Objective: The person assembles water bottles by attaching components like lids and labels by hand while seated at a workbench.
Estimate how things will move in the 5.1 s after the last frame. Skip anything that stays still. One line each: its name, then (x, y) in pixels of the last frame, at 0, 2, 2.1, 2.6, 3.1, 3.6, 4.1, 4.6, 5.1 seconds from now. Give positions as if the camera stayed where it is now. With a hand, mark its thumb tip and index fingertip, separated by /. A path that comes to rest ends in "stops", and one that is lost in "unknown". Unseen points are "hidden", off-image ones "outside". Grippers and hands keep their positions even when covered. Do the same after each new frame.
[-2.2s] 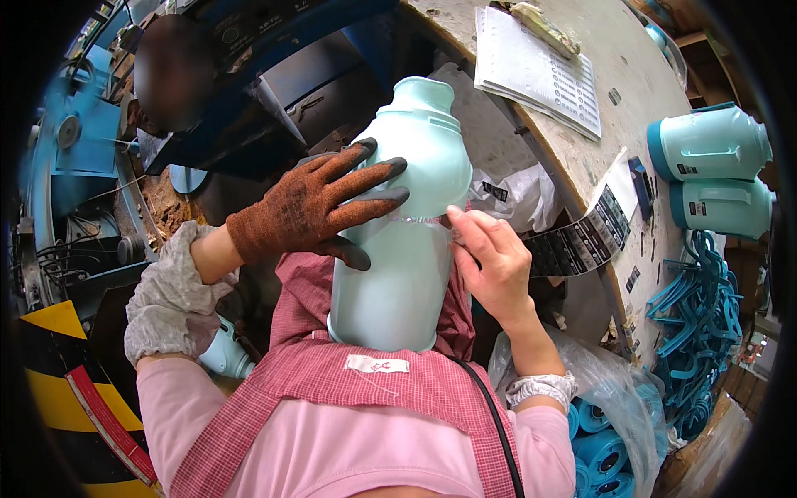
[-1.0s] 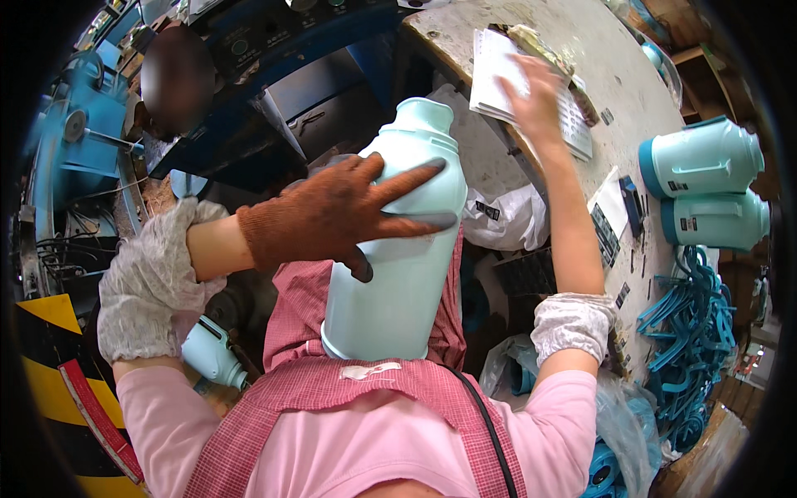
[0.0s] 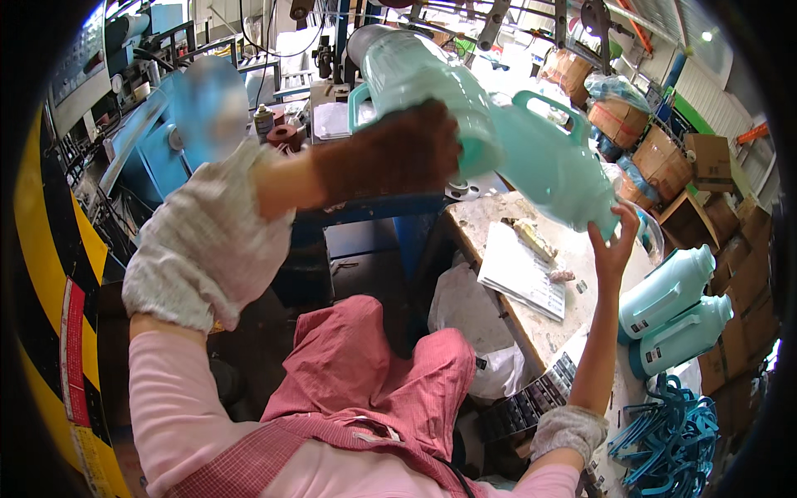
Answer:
mint thermos shell with green print: (421, 93) (390, 353) (395, 360) (425, 334) (424, 355) (396, 343) (395, 340) (400, 358) (396, 364)
teal screw-on base: hidden hidden hidden hidden (526, 322) (442, 279) (439, 281) (441, 296) (438, 291)
left hand: (425, 174)/(422, 168) (387, 246)/(391, 244) (396, 255)/(398, 261) (413, 253)/(422, 244) (433, 286)/(442, 234) (409, 261)/(417, 235) (374, 304)/(409, 229) (385, 321)/(419, 250) (414, 328)/(437, 256)
right hand: (589, 223)/(610, 206) (465, 468)/(471, 463) (453, 442)/(461, 437) (431, 421)/(434, 410) (530, 316)/(516, 326) (491, 279)/(478, 276) (494, 279)/(479, 273) (446, 358)/(495, 280) (438, 308)/(467, 266)

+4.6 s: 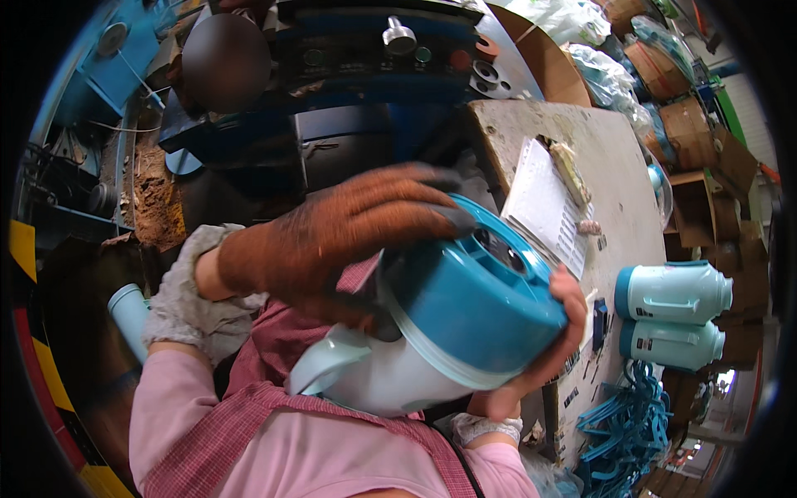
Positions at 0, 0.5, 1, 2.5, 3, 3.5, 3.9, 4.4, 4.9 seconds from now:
mint thermos shell with green print: (398, 364) (384, 343) (366, 331) (315, 344) (345, 352) (342, 333) (342, 341) (374, 316) (380, 399)
teal screw-on base: (476, 293) (464, 258) (418, 224) (298, 209) (344, 246) (365, 215) (359, 211) (422, 204) hidden
left hand: (386, 349)/(467, 230) (423, 321)/(486, 226) (402, 279)/(433, 214) (315, 277)/(287, 199) (321, 339)/(307, 231) (357, 284)/(359, 201) (375, 263)/(376, 192) (280, 301)/(300, 299) (447, 341)/(470, 327)
right hand: (473, 415)/(566, 296) (466, 306)/(517, 235) (457, 238)/(470, 217) (338, 181)/(321, 189) (453, 219)/(409, 206) (456, 212)/(409, 203) (404, 202)/(391, 208) (615, 323)/(622, 322) (617, 421)/(609, 431)

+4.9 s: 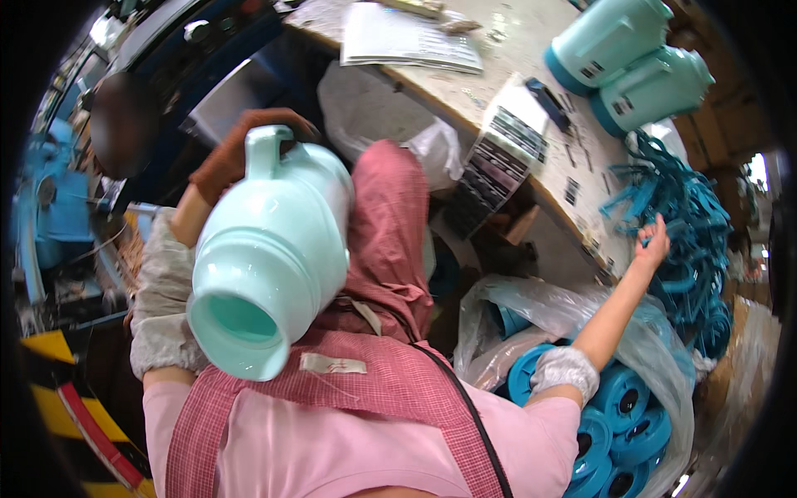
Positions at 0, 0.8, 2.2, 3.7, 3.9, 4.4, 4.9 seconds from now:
mint thermos shell with green print: (274, 243) (290, 283) (236, 305) (576, 12) stops
plain mint thermos shell: hidden hidden (130, 356) (207, 362) (178, 353) (143, 285) (182, 266)
teal carrying handle: (650, 237) (639, 111) (274, 149) hidden hidden hidden hidden
left hand: (298, 157)/(307, 132) (280, 184)/(289, 157) (233, 266)/(233, 231) (249, 377)/(239, 383) (180, 393)/(180, 391) (124, 391)/(92, 355) (250, 284)/(237, 280)
right hand: (659, 213)/(658, 229) (599, 156)/(607, 156) (374, 226)/(360, 222) (524, 64)/(522, 57) (467, 77)/(464, 71) (179, 219)/(153, 170) (197, 281)/(181, 270)

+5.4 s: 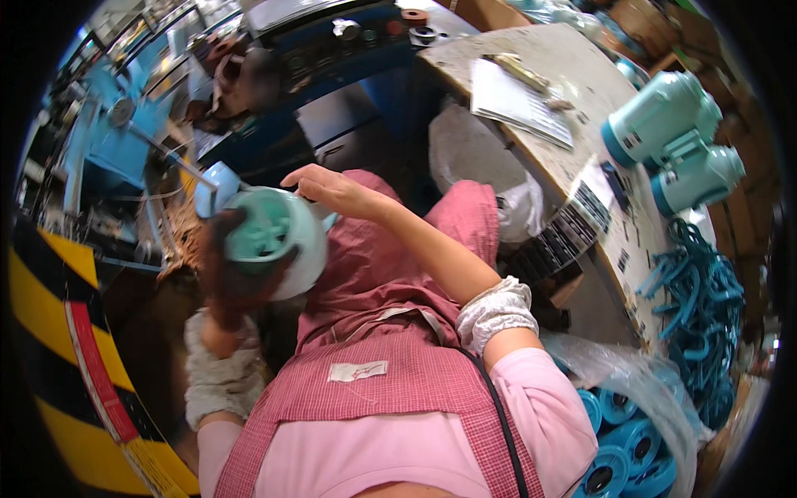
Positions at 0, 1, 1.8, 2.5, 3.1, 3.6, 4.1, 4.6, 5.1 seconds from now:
plain mint thermos shell: (274, 243) (456, 29) (462, 239) (445, 250) (441, 154) (405, 229) (384, 233) (382, 231) (399, 226)
small tape-wrapped blade tool: (559, 105) (559, 105) (559, 105) (559, 105) (559, 105) (559, 105) (559, 105) (559, 105) (589, 121)
black label sticker: hidden hidden hidden hidden hidden (613, 226) (426, 290) (423, 292) hidden
left hand: (282, 251)/(240, 219) outside (511, 267)/(540, 167) (488, 300)/(532, 209) (425, 38)/(429, 23) (402, 116)/(408, 120) (367, 122)/(384, 127) (361, 124)/(381, 135) (422, 108)/(405, 112)
right hand: (297, 185)/(285, 184) (480, 177)/(486, 178) (541, 236)/(538, 217) (514, 275)/(504, 265) (605, 220)/(613, 211) (603, 219)/(608, 217) (426, 283)/(434, 258) (419, 284)/(439, 268) (567, 122)/(561, 106)

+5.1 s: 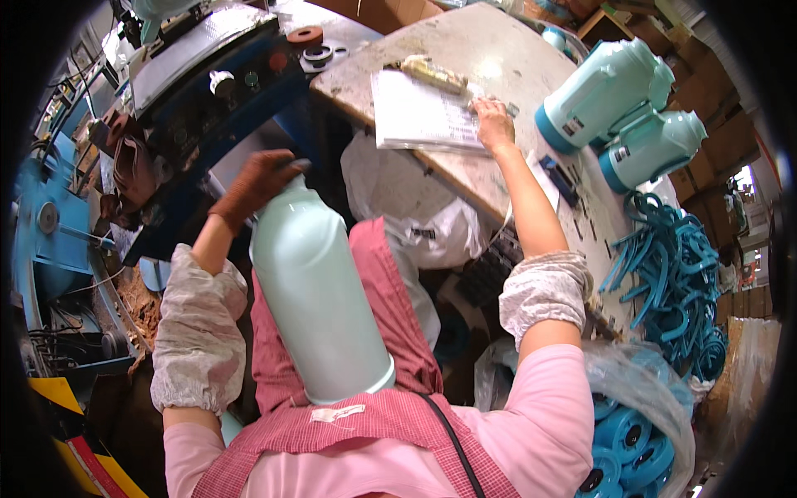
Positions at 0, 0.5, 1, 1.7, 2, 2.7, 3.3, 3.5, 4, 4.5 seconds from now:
mint thermos shell with pink print: (159, 12) (159, 12) (159, 12) hidden hidden hidden hidden hidden outside outside
plain mint thermos shell: (318, 299) (337, 279) (337, 279) (337, 279) (332, 282) (328, 288) (362, 208) (306, 165) (396, 40) outside
small tape-wrapped blade tool: (508, 110) hidden hidden hidden (356, 271) (346, 280) (521, 148) stops
yellowish wrapped paperweight bar: (435, 73) (425, 73) (396, 83) (393, 89) stops
left hand: (303, 165)/(287, 174) (393, 157)/(408, 127) (394, 154)/(417, 116) (343, 176)/(374, 124) (284, 328)/(293, 239) (284, 326)/(310, 275) (372, 278)/(425, 266) (374, 258)/(427, 240) (169, 24)/outside (202, 75)/(195, 73)
right hand: (482, 116)/(472, 100) (442, 95)/(450, 79) (435, 96)/(438, 84) (434, 86)/(422, 65) (369, 295)/(353, 263) (360, 311)/(344, 274) (325, 167)/(338, 164) (287, 188)/(290, 170) (540, 96)/(551, 37) (443, 3)/outside

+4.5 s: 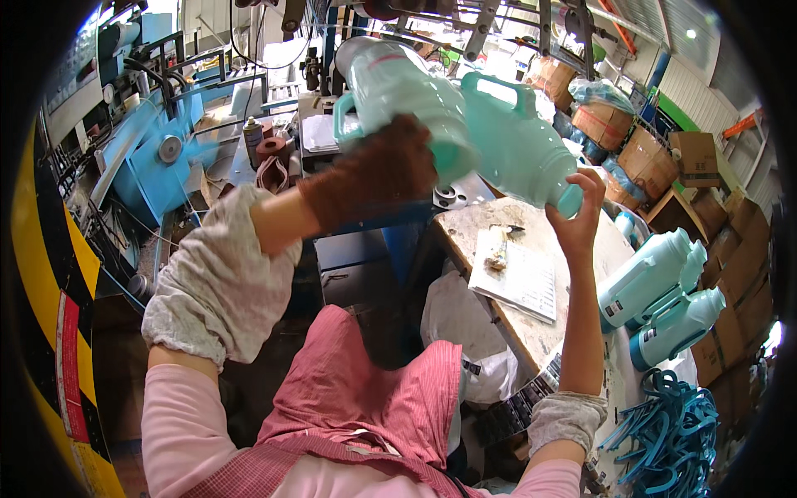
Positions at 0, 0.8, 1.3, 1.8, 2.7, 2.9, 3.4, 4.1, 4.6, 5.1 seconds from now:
mint thermos shell with pink print: (401, 102) (407, 401) (386, 405) (371, 357) (402, 378) (410, 378) (409, 382) (409, 379) (404, 398) (383, 393)
plain mint thermos shell: (517, 147) (377, 75) (372, 69) hidden hidden hidden hidden hidden hidden hidden
teal screw-on base: hidden hidden hidden outside outside (537, 365) (442, 281) (440, 277) (440, 289) (428, 295)
left hand: (415, 185)/(412, 180) (393, 242)/(402, 215) (380, 216)/(389, 198) (376, 268)/(387, 256) (406, 278)/(411, 286) (406, 296)/(418, 276) (385, 302)/(428, 238) (383, 303)/(419, 240) (393, 323)/(437, 250) (405, 325)/(424, 268)
right hand: (554, 204)/(569, 178) (401, 117)/(387, 92) (397, 413)/(377, 378) outside (520, 491)/(524, 478) (536, 396)/(563, 367) (494, 306)/(491, 286) (497, 284)/(482, 277) (470, 351)/(492, 280) (425, 326)/(456, 283)

